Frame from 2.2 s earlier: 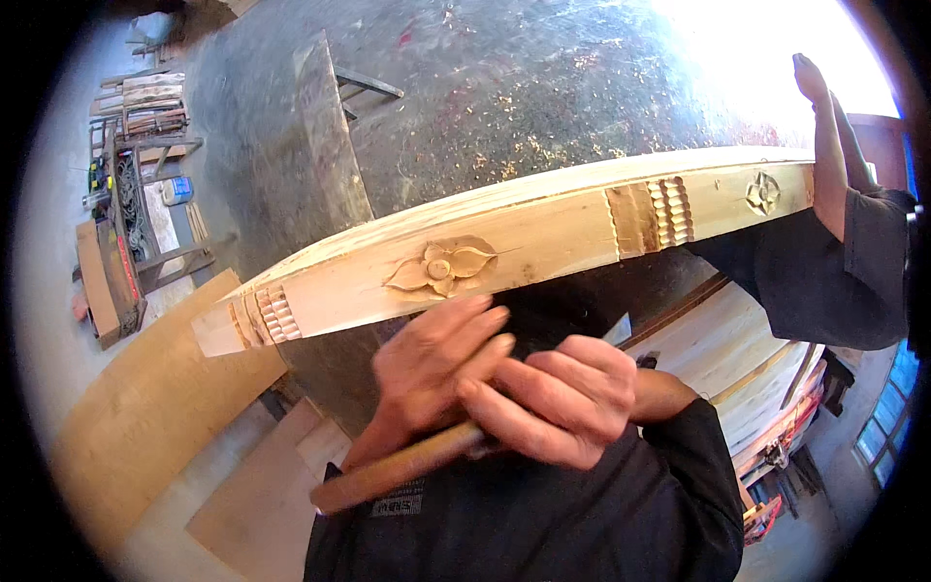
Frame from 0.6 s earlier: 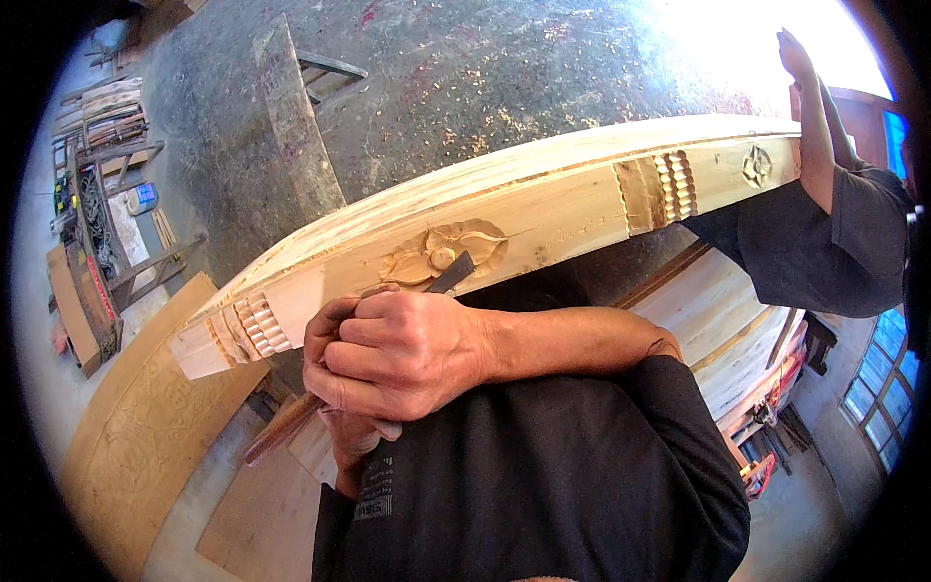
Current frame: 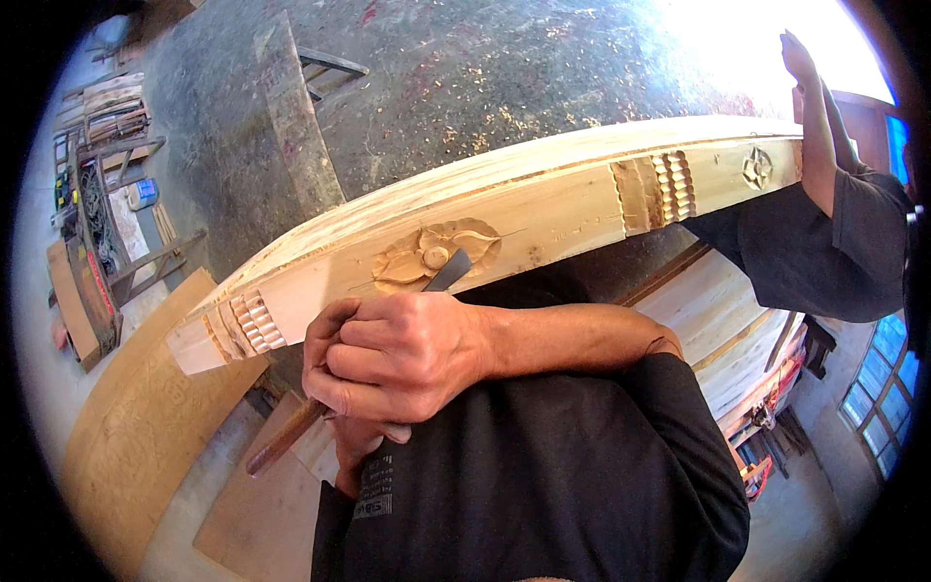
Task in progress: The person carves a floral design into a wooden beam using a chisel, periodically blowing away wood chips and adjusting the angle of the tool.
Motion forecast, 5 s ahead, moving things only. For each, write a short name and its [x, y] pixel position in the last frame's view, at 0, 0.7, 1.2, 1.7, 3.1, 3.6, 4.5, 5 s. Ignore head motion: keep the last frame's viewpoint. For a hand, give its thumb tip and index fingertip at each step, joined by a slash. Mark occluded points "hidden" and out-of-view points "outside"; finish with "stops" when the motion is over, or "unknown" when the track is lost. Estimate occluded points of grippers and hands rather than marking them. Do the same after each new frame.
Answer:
flat steel chisel with a long wooden handle: [367, 359] [370, 366] [377, 376] [375, 375] [378, 375] [374, 362] [371, 327] [381, 391]
right hand: [354, 394]/[333, 372] [367, 407]/[337, 379] [374, 420]/[341, 391] [374, 418]/[341, 385] [376, 418]/[343, 384] [369, 394]/[342, 373] [354, 360]/[327, 333] [403, 391]/[366, 359]

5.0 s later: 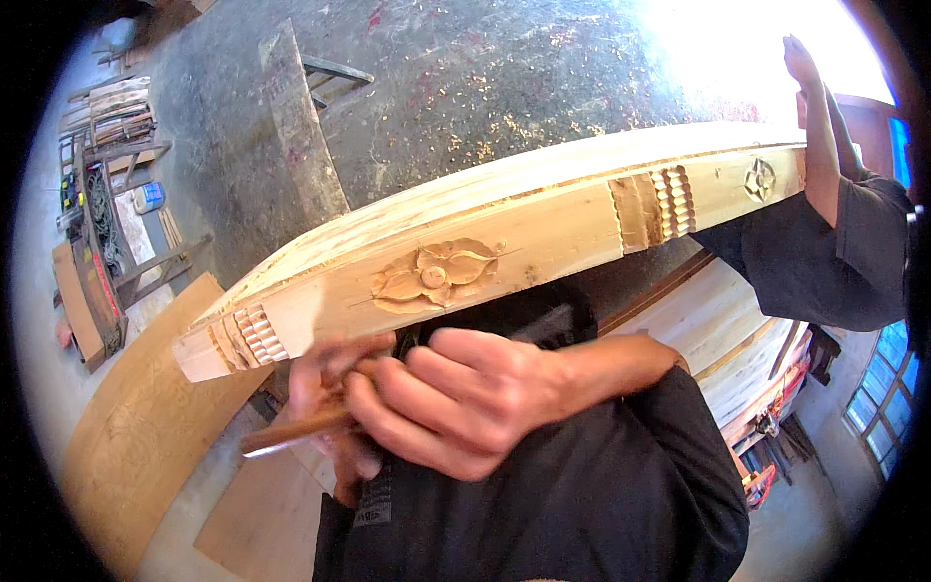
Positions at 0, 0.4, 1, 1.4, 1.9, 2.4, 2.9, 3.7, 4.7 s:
flat steel chisel with a long wooden handle: [381, 404] [503, 399] [341, 346] [327, 337] [324, 340] [325, 333] [327, 320] [329, 305] [748, 248]
left hand: [339, 433]/[328, 337] [336, 491]/[344, 369] [358, 394]/[375, 354] [355, 382]/[359, 348] [362, 376]/[350, 345] [348, 369]/[330, 341] [371, 387]/[337, 327] [372, 384]/[348, 318] [510, 340]/[496, 304]
right hand: [401, 406]/[366, 376] [498, 399]/[507, 365] [341, 372]/[312, 325] [326, 363]/[296, 317] [332, 369]/[292, 321] [323, 357]/[291, 314] [324, 345]/[295, 299] [327, 339]/[299, 284] [829, 270]/[723, 235]

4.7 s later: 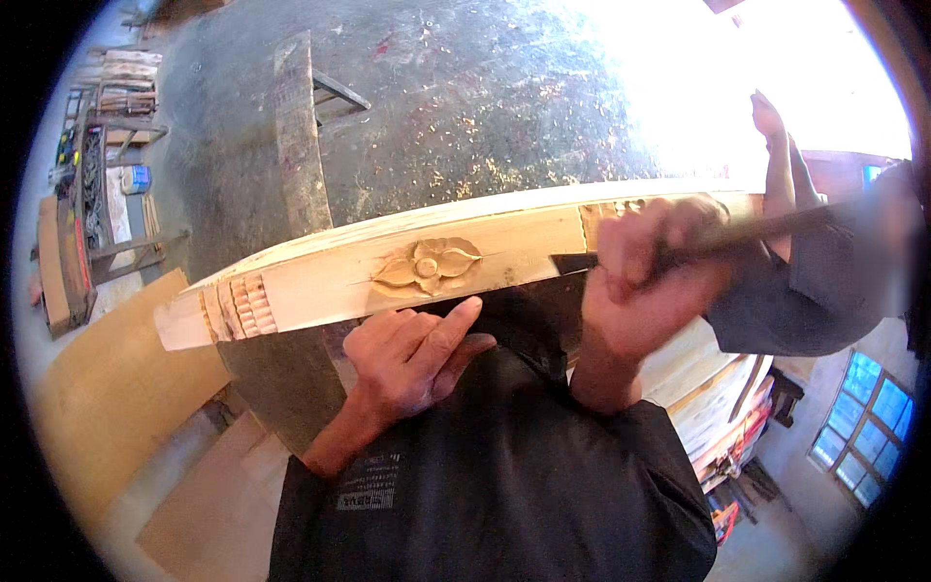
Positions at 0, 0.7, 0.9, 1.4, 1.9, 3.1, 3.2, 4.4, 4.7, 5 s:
flat steel chisel with a long wooden handle: [691, 247] [645, 225] [640, 227] [637, 229] [630, 227] [695, 334] [695, 333] [689, 340] [690, 336] [689, 327]
left hand: [484, 337]/[477, 297] [493, 325]/[501, 277] [487, 324]/[499, 277] [484, 325]/[488, 279] [475, 323]/[488, 278] [494, 317]/[471, 268] [494, 316]/[471, 266] [472, 303]/[474, 263] stops
right hand: [765, 262]/[669, 236] [734, 243]/[616, 229] [733, 242]/[613, 248] [725, 243]/[606, 252] [715, 240]/[598, 243] [777, 344]/[696, 355] [775, 344]/[694, 357] [758, 374]/[674, 349] [763, 372]/[673, 345] [761, 363]/[673, 336]

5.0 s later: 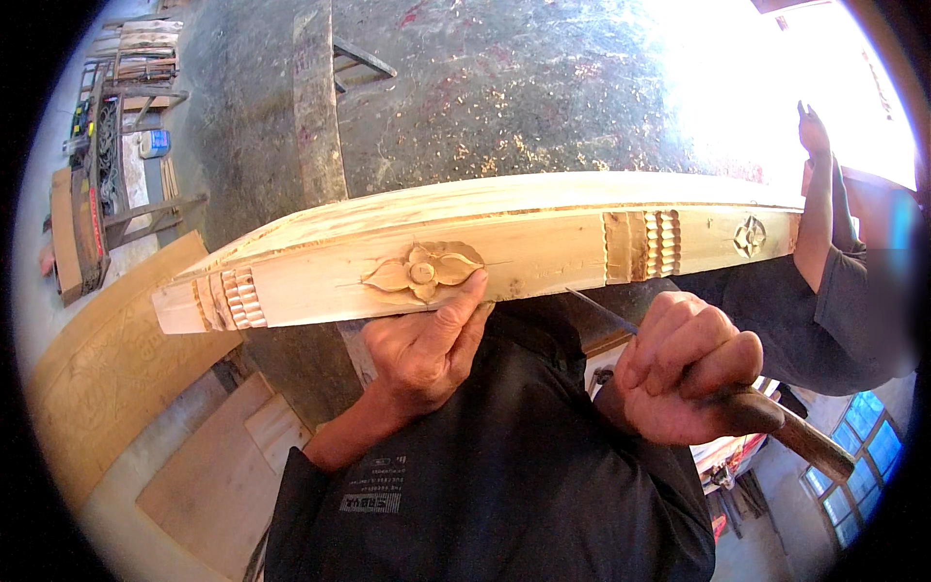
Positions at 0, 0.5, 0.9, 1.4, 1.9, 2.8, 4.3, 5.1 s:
flat steel chisel with a long wooden handle: [707, 380] [713, 378] [672, 391] [699, 394] [698, 375] [609, 317] [599, 318] [599, 324]
left hand: [479, 302]/[482, 269] [496, 342]/[514, 318] [468, 306]/[467, 281] [469, 271]/[471, 256] [468, 320]/[485, 307] [619, 382]/[640, 292] [619, 353]/[625, 273] [624, 368]/[628, 282]
right hand: [774, 436]/[687, 386] [768, 430]/[696, 386] [678, 355]/[676, 330] [763, 442]/[689, 356] [731, 395]/[676, 324] [593, 333]/[595, 304] [587, 326]/[594, 308] [584, 328]/[590, 310]

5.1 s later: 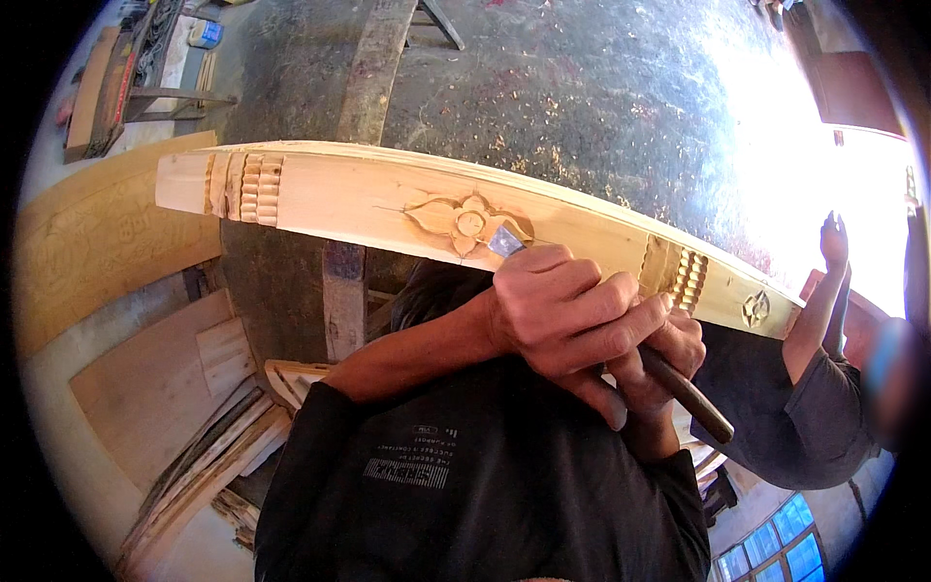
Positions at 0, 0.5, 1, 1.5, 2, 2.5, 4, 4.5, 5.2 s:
flat steel chisel with a long wooden handle: [618, 335] [624, 327] [635, 314] [634, 309] [631, 305] [626, 310] [558, 376] [553, 372] [555, 366]
left hand: [628, 384]/[664, 300] [631, 367]/[669, 314] [647, 386]/[682, 299] [647, 380]/[679, 292] [650, 384]/[681, 285] [644, 376]/[670, 300] [481, 300]/[503, 268] [480, 294]/[499, 262] [479, 295]/[501, 260]
right hand: [599, 335]/[610, 320] [609, 333]/[617, 323] [624, 330]/[634, 307] [638, 312]/[639, 309] [634, 307]/[638, 309] [608, 329]/[626, 309] [538, 363]/[542, 332] [534, 356]/[536, 328] [533, 363]/[542, 320]

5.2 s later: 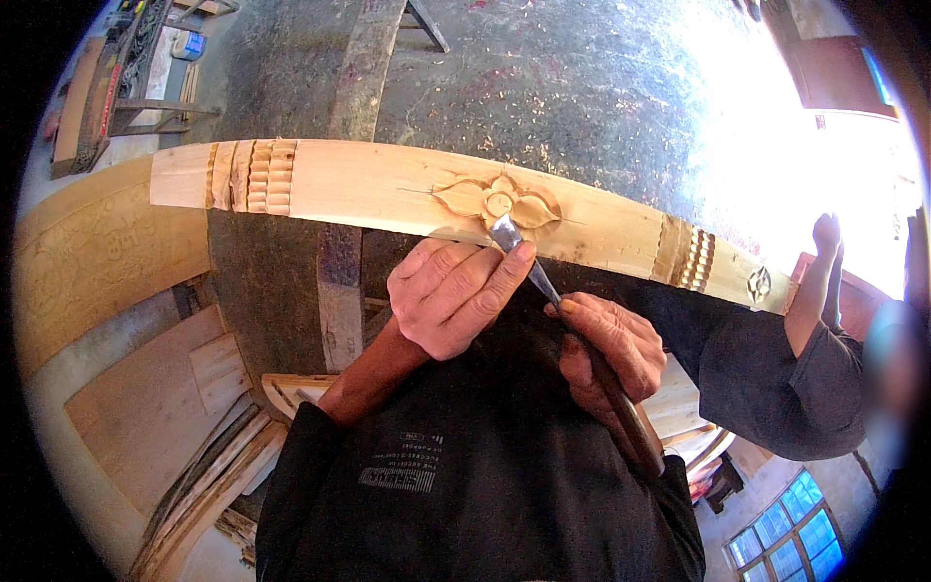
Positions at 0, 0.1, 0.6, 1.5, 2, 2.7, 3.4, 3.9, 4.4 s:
flat steel chisel with a long wooden handle: [586, 346] [586, 345] [583, 345] [581, 343] [592, 346] [590, 329] [596, 327] [602, 324] [658, 302]
left hand: [500, 282]/[526, 243] [500, 285]/[525, 244] [499, 287]/[524, 243] [500, 282]/[523, 244] [500, 280]/[523, 242] [500, 269]/[524, 231] [503, 266]/[523, 230] [508, 256]/[520, 225] [525, 293]/[551, 275]
right hand: [565, 344]/[569, 301] [565, 343]/[569, 300] [563, 335]/[566, 301] [566, 333]/[566, 299] [569, 330]/[569, 299] [569, 320]/[569, 288] [585, 310]/[574, 282] [589, 304]/[575, 279] [655, 311]/[643, 276]

